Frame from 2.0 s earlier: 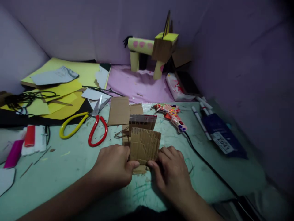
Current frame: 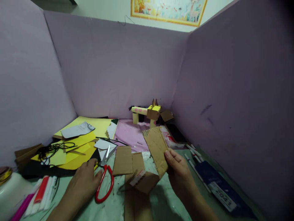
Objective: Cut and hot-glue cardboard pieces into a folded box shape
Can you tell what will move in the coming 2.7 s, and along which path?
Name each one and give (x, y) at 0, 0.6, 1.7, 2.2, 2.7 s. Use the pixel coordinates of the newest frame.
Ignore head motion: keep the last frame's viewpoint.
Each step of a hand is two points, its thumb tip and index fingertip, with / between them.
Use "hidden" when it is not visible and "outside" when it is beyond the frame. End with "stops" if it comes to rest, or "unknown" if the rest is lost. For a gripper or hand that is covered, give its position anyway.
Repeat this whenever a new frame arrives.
folded brown cardboard strip: (154, 161) (152, 163) (151, 163) (149, 164) (148, 163)
red and yellow scissors: (103, 167) (103, 168) (72, 163) (90, 176) (108, 190)
left hand: (98, 171)/(96, 161) (94, 176)/(96, 178) (73, 167)/(85, 155) unknown
right hand: (164, 151)/(156, 150) (162, 154)/(155, 155) (162, 156)/(157, 163) (161, 161)/(156, 168) (161, 164)/(155, 166)

